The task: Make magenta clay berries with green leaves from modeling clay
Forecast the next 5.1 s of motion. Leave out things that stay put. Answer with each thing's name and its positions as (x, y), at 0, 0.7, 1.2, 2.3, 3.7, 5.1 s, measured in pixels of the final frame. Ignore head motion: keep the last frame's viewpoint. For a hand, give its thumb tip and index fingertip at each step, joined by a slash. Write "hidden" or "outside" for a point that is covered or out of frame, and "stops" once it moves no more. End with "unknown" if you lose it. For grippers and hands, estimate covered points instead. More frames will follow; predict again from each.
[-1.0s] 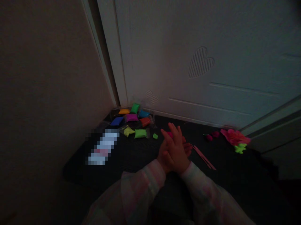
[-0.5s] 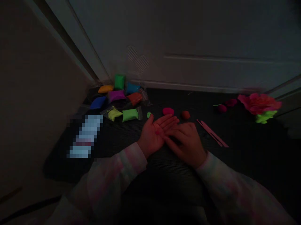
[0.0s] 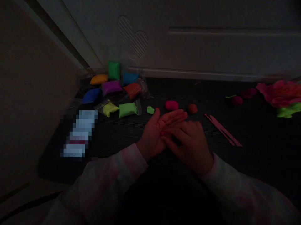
tiny magenta clay ball: (163, 133) (180, 123) stops
large magenta clay lump: (171, 105) (171, 105) (173, 106) (183, 113) (175, 111) (173, 101)
left hand: (158, 108)/(182, 112) (168, 114)/(173, 103) (169, 111)/(174, 105) (180, 122)/(189, 114) (179, 120)/(182, 114) (169, 108)/(174, 99)
right hand: (163, 137)/(164, 133) (179, 126)/(179, 123) (191, 119)/(186, 116) (187, 121)/(185, 118) (186, 121)/(184, 120) (173, 147)/(171, 144)

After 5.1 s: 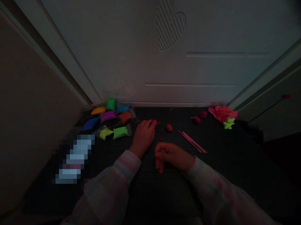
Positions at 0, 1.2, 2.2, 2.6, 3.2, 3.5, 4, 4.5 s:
small magenta clay piece: hidden (162, 131) (168, 131) (166, 131) (168, 133) (170, 132) (170, 132) (163, 133)
left hand: (154, 129)/(156, 122) (154, 130)/(155, 120) (152, 129)/(152, 117) (153, 130)/(153, 118) (153, 129)/(153, 119) (153, 129)/(153, 119) (153, 129)/(153, 119) (143, 124)/(151, 120)
right hand: (154, 155)/(155, 156) (167, 134)/(165, 128) (172, 127)/(169, 129) (169, 132)/(168, 128) (168, 134)/(168, 130) (173, 130)/(171, 132) (169, 135)/(169, 131) (164, 139)/(161, 135)

